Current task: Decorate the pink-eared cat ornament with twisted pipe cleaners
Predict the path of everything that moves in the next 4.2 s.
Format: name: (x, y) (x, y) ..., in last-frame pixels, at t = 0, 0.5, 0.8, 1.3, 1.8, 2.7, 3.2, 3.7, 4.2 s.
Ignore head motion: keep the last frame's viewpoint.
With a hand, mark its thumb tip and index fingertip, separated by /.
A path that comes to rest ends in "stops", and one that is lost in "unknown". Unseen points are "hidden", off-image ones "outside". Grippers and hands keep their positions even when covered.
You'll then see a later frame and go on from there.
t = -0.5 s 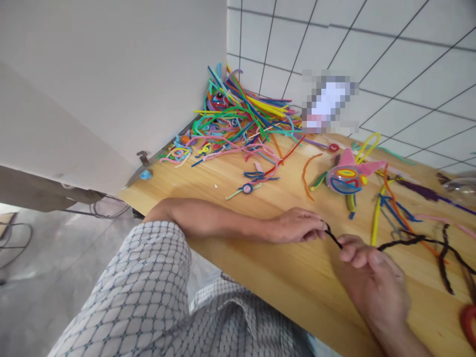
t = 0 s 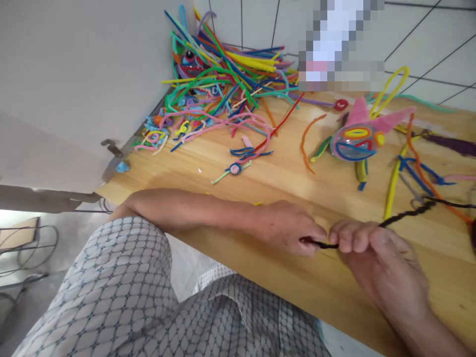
black pipe cleaner: (364, 238) (350, 240) (359, 233) (353, 222) (332, 241) (322, 225) (328, 205) (346, 213) (439, 186)
red pipe cleaner: (274, 132) (274, 132) (274, 132) (274, 132) (274, 132) (274, 132) (274, 132) (274, 132) (282, 121)
left hand: (312, 246)/(302, 246) (340, 205)/(314, 214) (342, 197)/(331, 207) (354, 198)/(332, 210) (347, 175)/(330, 183) (358, 151)/(330, 170) (336, 148)/(322, 160) (330, 174)/(325, 175) (274, 138)/(274, 130)
right hand: (374, 232)/(356, 254) (398, 234)/(384, 269) (380, 236)/(356, 256) (422, 206)/(403, 230) (467, 199)/(422, 213) (345, 237)/(332, 249) (362, 213)/(339, 221) (427, 252)/(396, 255) (451, 194)/(449, 184)

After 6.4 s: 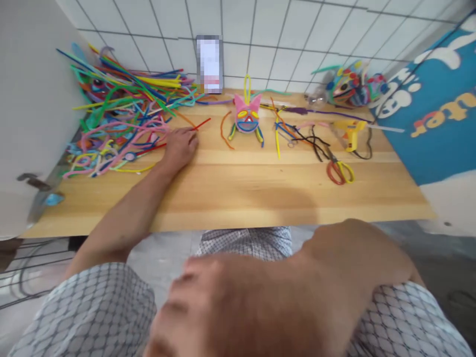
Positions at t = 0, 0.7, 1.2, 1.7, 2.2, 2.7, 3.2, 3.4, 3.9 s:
left hand: (197, 139)/(200, 135) (194, 138)/(197, 136) (194, 138)/(196, 140) (195, 139)/(198, 141) (197, 136)/(201, 140) (178, 93)/(177, 77) (180, 101)/(180, 85) (180, 101)/(183, 98) (180, 100)/(179, 94)
right hand: (174, 328)/(192, 336) (232, 192)/(228, 193) (228, 195)/(229, 198) (226, 196)/(231, 198) (227, 196)/(231, 199) (229, 190)/(230, 198) stops

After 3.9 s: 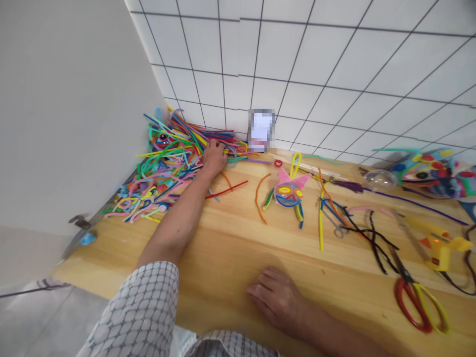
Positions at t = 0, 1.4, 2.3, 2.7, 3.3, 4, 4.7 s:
red pipe cleaner: (224, 191) (224, 191) (224, 191) (224, 191) (224, 191) (221, 193) (216, 205)
right hand: (250, 290)/(249, 296) (251, 292)/(250, 297) (252, 291)/(250, 297) (253, 290)/(249, 295) (257, 282)/(251, 285) (232, 189)/(232, 187) (232, 207)/(232, 209)

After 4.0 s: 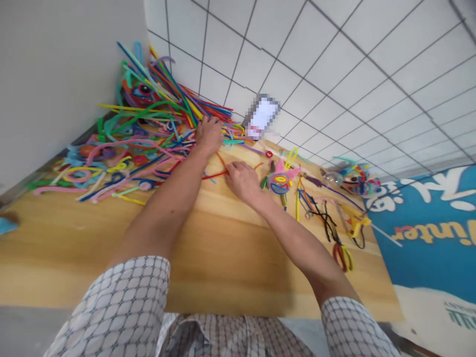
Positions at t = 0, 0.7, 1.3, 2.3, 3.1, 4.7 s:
red pipe cleaner: (214, 176) (212, 187) (221, 200) (228, 186) stops
left hand: (221, 133)/(226, 125) (220, 132)/(222, 124) (222, 131)/(222, 123) (221, 133)/(221, 124) (221, 133)/(223, 127) (233, 191)/(230, 189)
right hand: (230, 172)/(226, 170) (232, 191)/(229, 193) (241, 230)/(238, 231) (250, 269)/(253, 271) (256, 267)/(253, 271) unknown

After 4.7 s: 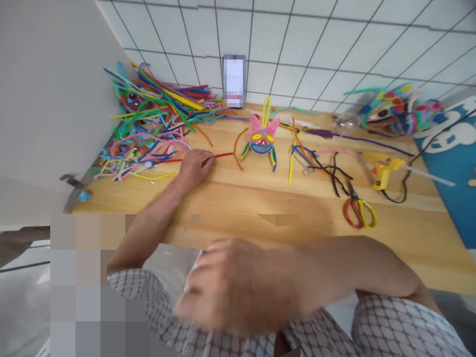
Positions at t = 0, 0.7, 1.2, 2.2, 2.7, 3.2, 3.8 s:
light purple pipe cleaner: hidden hidden hidden hidden (202, 88) (187, 87) (178, 75)
left hand: (213, 159)/(215, 159) (194, 101)/(198, 94) (186, 108)/(190, 101) (213, 101)/(212, 102) (208, 93)/(206, 98) (186, 75)/(188, 92) (166, 63)/(182, 80)

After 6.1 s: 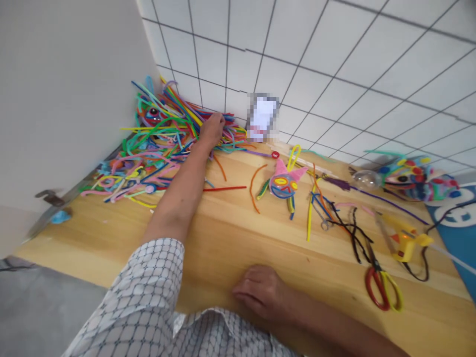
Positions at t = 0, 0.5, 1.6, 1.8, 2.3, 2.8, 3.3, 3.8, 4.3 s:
light purple pipe cleaner: hidden hidden (227, 126) (228, 128) (230, 125) (244, 179) (228, 175) (280, 237) (305, 230)
light purple pipe cleaner: hidden hidden hidden hidden hidden hidden (195, 82) (273, 240) hidden
left hand: (223, 123)/(226, 124) (225, 124)/(227, 125) (223, 127)/(229, 124) (223, 127)/(229, 124) (221, 126)/(228, 125) (221, 124)/(225, 124) (212, 17)/(209, 33) (262, 233)/(260, 233) unknown
right hand: (237, 296)/(235, 297) (226, 200)/(225, 203) (236, 130)/(237, 131) (235, 133)/(235, 135) (243, 129)/(241, 129) (279, 199)/(272, 200) (251, 195)/(244, 189) (304, 245)/(295, 239) (338, 252)/(326, 243)

